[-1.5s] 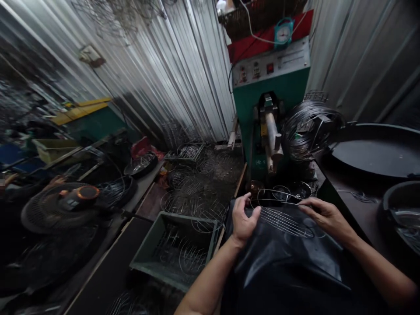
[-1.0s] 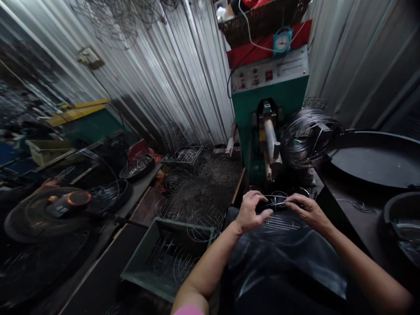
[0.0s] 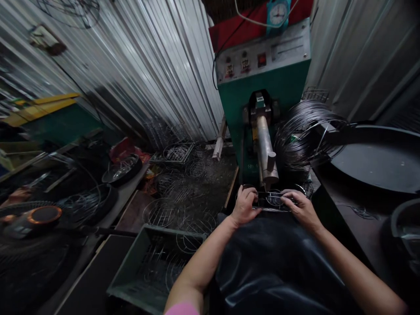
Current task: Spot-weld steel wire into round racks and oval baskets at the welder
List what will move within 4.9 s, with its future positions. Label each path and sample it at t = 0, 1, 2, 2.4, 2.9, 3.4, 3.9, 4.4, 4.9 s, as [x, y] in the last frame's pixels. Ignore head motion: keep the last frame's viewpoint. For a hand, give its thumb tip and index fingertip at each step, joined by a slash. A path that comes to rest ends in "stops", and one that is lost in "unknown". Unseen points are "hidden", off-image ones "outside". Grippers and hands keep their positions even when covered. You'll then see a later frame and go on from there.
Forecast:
left hand: [263, 208]/[257, 201] [260, 204]/[254, 199] [262, 208]/[256, 198] [292, 219]/[292, 208] [277, 213]/[275, 213] [269, 207]/[268, 205] [267, 208]/[263, 208] [251, 200]/[247, 199] [292, 226]/[290, 215]
right hand: [282, 198]/[282, 200] [279, 193]/[280, 196] [286, 195]/[286, 196] [296, 204]/[293, 202] [305, 219]/[300, 213] [296, 209]/[293, 208] [300, 214]/[297, 213] [279, 196]/[279, 199] [300, 216]/[296, 213]

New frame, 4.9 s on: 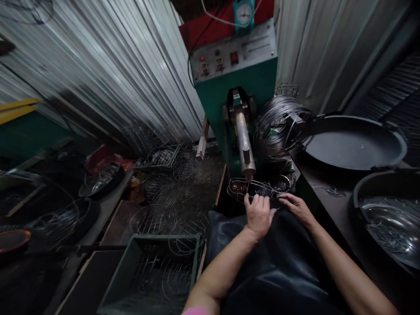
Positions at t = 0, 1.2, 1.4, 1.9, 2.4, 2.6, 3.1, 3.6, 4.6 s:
left hand: [274, 211]/[272, 202] [241, 191]/[240, 194] [235, 190]/[234, 192] [232, 186]/[231, 188] [273, 208]/[270, 199] [270, 204]/[271, 203] [254, 194]/[255, 193] [250, 192]/[252, 192] [235, 187]/[236, 188]
right hand: [280, 201]/[278, 199] [277, 196]/[276, 195] [267, 191]/[267, 191] [260, 186]/[261, 188] [281, 199]/[279, 196] [281, 203]/[278, 202] [265, 191]/[261, 193] [278, 197]/[277, 193] [259, 185]/[258, 187]

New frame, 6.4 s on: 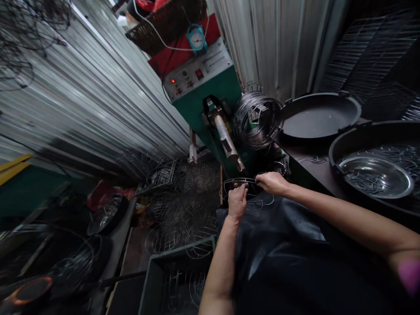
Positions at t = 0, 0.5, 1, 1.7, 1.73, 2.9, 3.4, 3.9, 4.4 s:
round wire rack: [249, 191] [249, 199] [249, 199] [250, 201] [250, 201] [246, 198] [243, 185] [244, 181] [240, 178]
left hand: [246, 190]/[247, 185] [246, 194]/[249, 189] [249, 194]/[251, 189] [253, 194]/[254, 190] [253, 194]/[255, 190] [249, 195]/[251, 192] [243, 185]/[245, 183] [244, 184]/[246, 182] [244, 177]/[245, 176]
right hand: [259, 184]/[257, 184] [258, 191]/[256, 190] [259, 189]/[258, 189] [265, 193]/[262, 192] [266, 193]/[262, 192] [260, 191]/[262, 193] [257, 177]/[257, 180] [257, 178]/[258, 179] [255, 172]/[256, 174]

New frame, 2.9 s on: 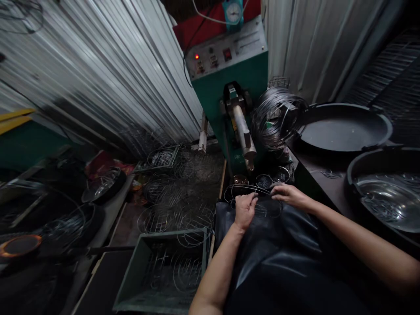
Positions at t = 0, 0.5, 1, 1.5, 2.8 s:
round wire rack: [253, 199] [253, 186] [254, 182] [250, 178] [254, 178]
left hand: [257, 198]/[259, 194] [252, 186]/[254, 184] [254, 185]/[256, 184] [254, 178]/[256, 177] [238, 178]/[239, 178]
right hand: [271, 197]/[271, 198] [272, 181]/[269, 184] [271, 182]/[269, 183] [269, 175]/[268, 177] [263, 168]/[260, 167]

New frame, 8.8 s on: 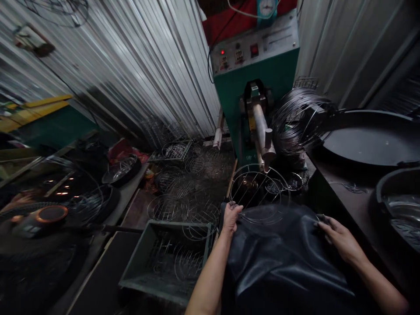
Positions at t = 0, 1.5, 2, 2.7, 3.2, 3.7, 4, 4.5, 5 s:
round wire rack: [260, 193] [256, 174] [260, 171] [256, 168] [254, 168] [254, 168] [253, 169] [254, 168] [258, 173]
small bent wire pieces: [321, 220] hidden [293, 181] [272, 177] [269, 175] [270, 175] [270, 177] [274, 175] [306, 206]
left hand: [242, 205]/[235, 203] [240, 179]/[234, 183] [242, 174]/[237, 179] [238, 170]/[233, 175] [238, 168]/[232, 175] [238, 168]/[233, 175] [237, 169]/[233, 176] [238, 169]/[233, 175] [239, 174]/[235, 179]

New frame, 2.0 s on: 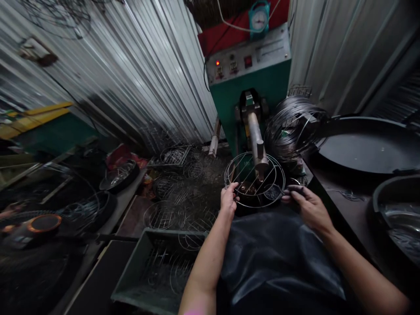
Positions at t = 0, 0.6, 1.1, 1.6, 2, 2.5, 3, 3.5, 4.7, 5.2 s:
small bent wire pieces: [287, 191] [266, 187] [263, 184] [265, 184] [264, 186] [268, 184] [302, 215] [274, 193] [264, 186] [265, 186]
right hand: [292, 194]/[289, 192] [264, 187]/[266, 189] [262, 185]/[264, 186] [263, 184]/[265, 186] [264, 185]/[265, 187] [274, 186]/[273, 185] [300, 220]/[297, 218] [275, 194]/[274, 194] [263, 187]/[264, 189] [269, 186]/[269, 186]

